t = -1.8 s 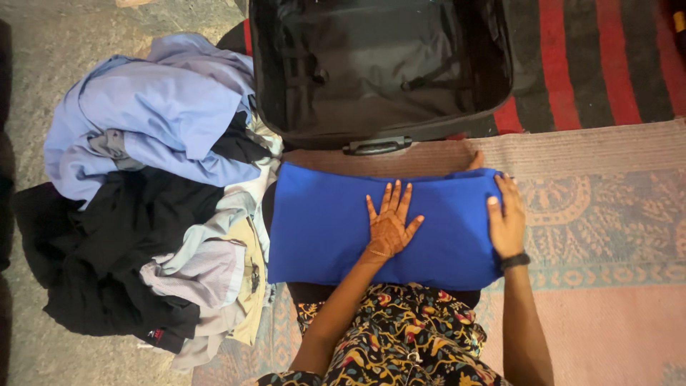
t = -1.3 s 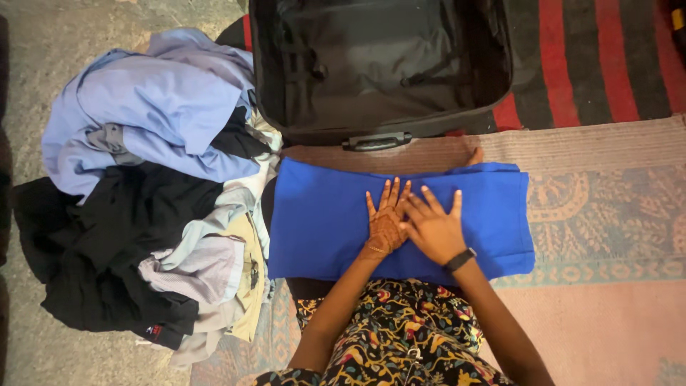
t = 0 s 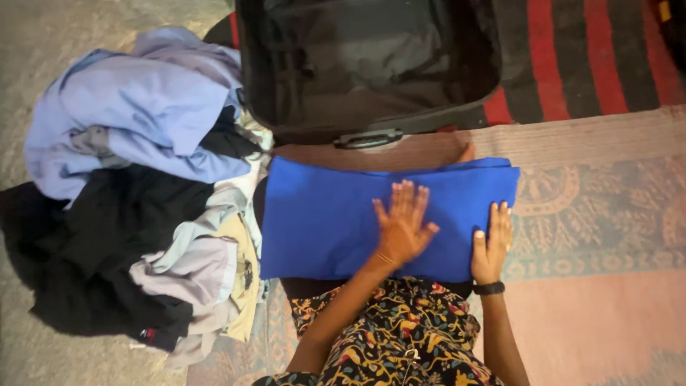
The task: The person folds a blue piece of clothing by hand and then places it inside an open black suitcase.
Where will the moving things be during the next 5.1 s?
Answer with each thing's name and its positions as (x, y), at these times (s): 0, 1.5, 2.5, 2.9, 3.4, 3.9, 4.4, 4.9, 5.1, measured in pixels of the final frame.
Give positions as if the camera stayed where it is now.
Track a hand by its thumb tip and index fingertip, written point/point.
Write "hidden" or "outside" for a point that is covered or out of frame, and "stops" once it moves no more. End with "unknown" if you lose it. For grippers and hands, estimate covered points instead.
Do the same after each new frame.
left hand: (438, 225)/(423, 188) (424, 237)/(419, 194) (283, 174)/(276, 172) (279, 174)/(270, 170) (282, 160)/(274, 158) (398, 216)/(391, 183) (299, 196)/(272, 170) (268, 192)/(256, 175) (266, 193)/(255, 176)
right hand: (478, 229)/(496, 203) (475, 224)/(494, 201) (346, 234)/(351, 199) (401, 207)/(416, 176) (500, 167)/(495, 172) (396, 210)/(394, 186) (467, 184)/(488, 164) (278, 255)/(286, 218) (310, 248)/(319, 214)

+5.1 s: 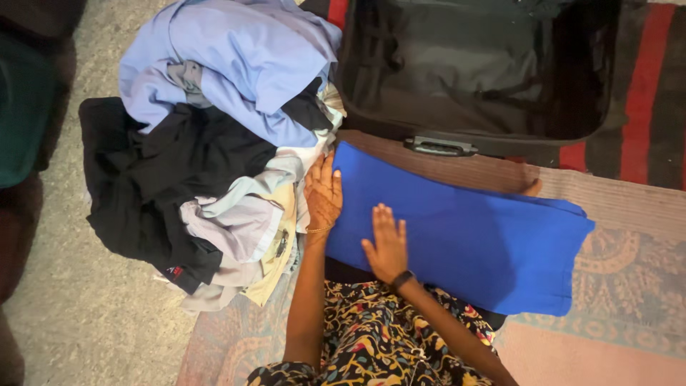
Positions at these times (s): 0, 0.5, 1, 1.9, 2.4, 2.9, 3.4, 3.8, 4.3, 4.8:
left hand: (338, 171)/(331, 152) (345, 173)/(339, 155) (344, 172)/(339, 155) (498, 261)/(504, 221) (517, 265)/(533, 234) (503, 287)/(525, 258) (495, 318)/(503, 321) (465, 366)/(478, 361) (465, 363)/(489, 344) (528, 294)/(541, 243)
right hand: (361, 237)/(378, 206) (483, 235)/(511, 212) (379, 227)/(392, 195) (503, 236)/(525, 204) (564, 213)/(549, 190) (523, 196)/(508, 194) (423, 344)/(423, 346) (404, 383)/(413, 372) (435, 307)/(452, 307) (480, 189)/(488, 199)

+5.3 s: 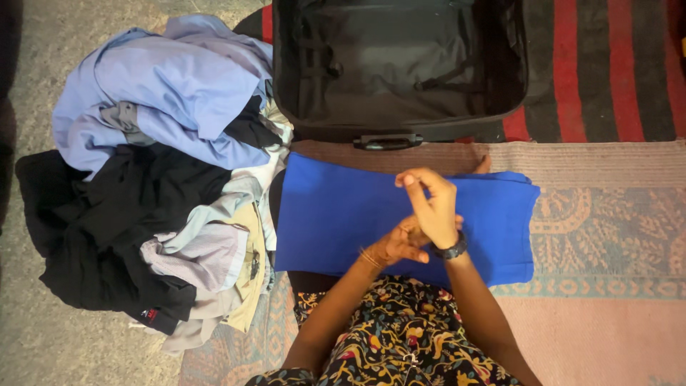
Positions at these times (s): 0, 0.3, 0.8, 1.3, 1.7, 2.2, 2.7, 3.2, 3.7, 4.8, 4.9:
royal blue garment: (406, 224) (406, 224) (406, 224) (405, 223) (397, 227) (399, 232) (399, 232) (399, 232) (400, 236) (348, 225) (348, 223)
left hand: (429, 261)/(445, 205) (401, 225)/(392, 185) (402, 225)/(392, 189) (492, 191)/(489, 176) (497, 181)/(492, 179) (480, 222)/(490, 184) (416, 217)/(410, 186) (310, 200)/(273, 177) (287, 233)/(264, 227) (333, 216)/(345, 210) (342, 218)/(335, 203)
right hand: (408, 176)/(401, 176) (418, 212)/(420, 195) (499, 195)/(504, 176) (524, 190)/(526, 184) (513, 185)/(514, 183) (475, 228)/(488, 200) (503, 207)/(510, 186) (504, 209)/(510, 189) (512, 244)/(503, 243) (368, 261)/(365, 229) (360, 276)/(356, 243)

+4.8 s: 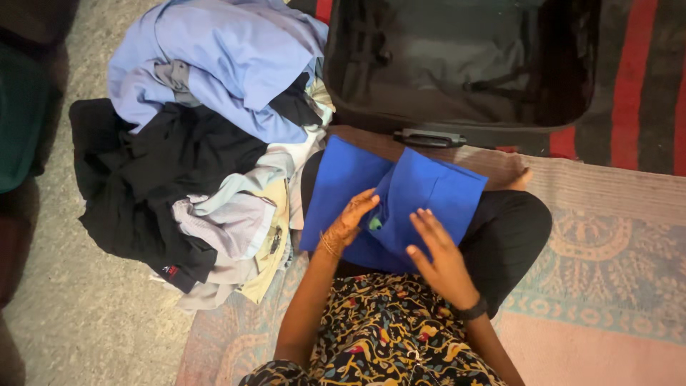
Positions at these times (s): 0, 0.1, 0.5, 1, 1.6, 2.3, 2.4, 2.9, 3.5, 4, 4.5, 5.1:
royal blue garment: (392, 208) (393, 206) (390, 215) (386, 211) (380, 209) (416, 212) (433, 219) (443, 231) (442, 233) (441, 231) (435, 227) (439, 231)
left hand: (377, 197)/(388, 193) (386, 200)/(379, 184) (415, 214)/(389, 182) (372, 207)/(377, 199) (337, 198)/(335, 194) (483, 237)/(484, 215) (531, 260)/(536, 235) (503, 201)/(509, 176) (502, 217)/(510, 199) (508, 213)/(511, 202) (522, 195)/(517, 192) (552, 213)/(550, 188)
right hand: (410, 247)/(412, 215) (397, 261)/(398, 228) (372, 299)/(366, 268) (408, 256)/(416, 222) (367, 236)/(374, 205) (446, 299)/(492, 237) (531, 274)/(552, 244) (579, 239)/(595, 220) (563, 247)/(566, 232) (588, 239)/(599, 228) (569, 231)/(559, 223) (555, 262)/(548, 248)

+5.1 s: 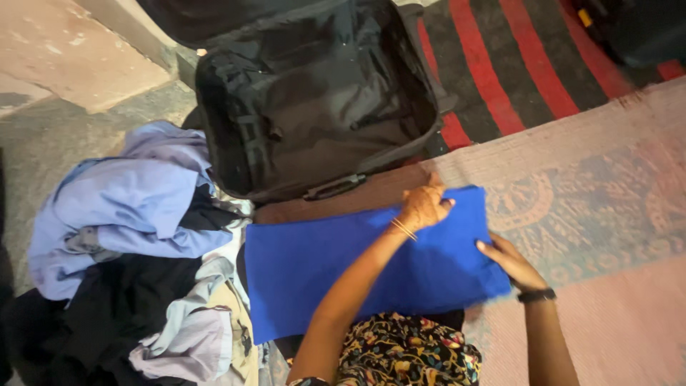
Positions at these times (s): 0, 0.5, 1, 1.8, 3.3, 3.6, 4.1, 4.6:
royal blue garment: (375, 263) (367, 265) (322, 265) (354, 258) (360, 246) (361, 245) (358, 250) (356, 253)
left hand: (453, 202)/(443, 183) (422, 244)/(428, 217) (319, 267)/(305, 243) (398, 257)/(381, 220) (319, 236)/(300, 212) (317, 250)/(295, 231) (314, 261)/(290, 245) (321, 257)/(291, 241)
right hand: (476, 243)/(471, 232) (463, 266)/(470, 216) (348, 350)/(325, 319) (369, 276)/(372, 258) (346, 291)/(336, 288) (342, 292)/(335, 282) (427, 269)/(426, 271) (390, 255)/(386, 234)

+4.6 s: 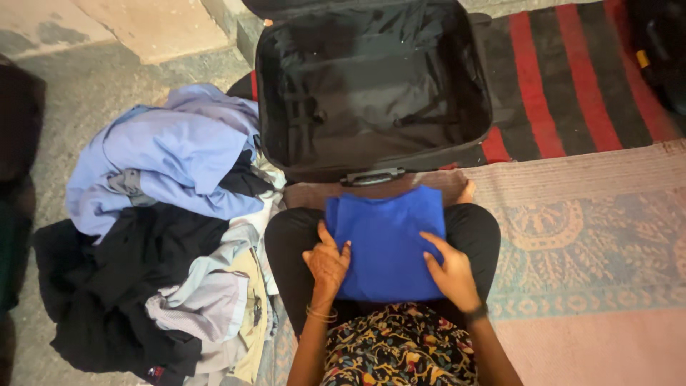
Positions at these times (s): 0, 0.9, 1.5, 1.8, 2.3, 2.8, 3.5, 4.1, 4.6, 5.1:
royal blue garment: (388, 246) (478, 264) (476, 273) (475, 270) (474, 274) (466, 272) (453, 267) (468, 271) (471, 262) (475, 265)
left hand: (351, 243)/(324, 223) (456, 222)/(454, 186) (494, 230)/(496, 217) (503, 219)/(497, 212) (482, 213)/(479, 211) (462, 210)/(457, 204) (464, 202)/(457, 200) (428, 244)/(419, 216) (425, 299)/(441, 279) (434, 292)/(447, 278)
right hand: (425, 253)/(423, 232) (522, 233)/(531, 218) (531, 231)/(534, 232) (522, 223)/(531, 221) (536, 234)/(540, 231) (519, 226)/(521, 222) (502, 234)/(506, 219) (452, 237)/(487, 210) (455, 217)/(479, 188) (472, 273)/(481, 241)

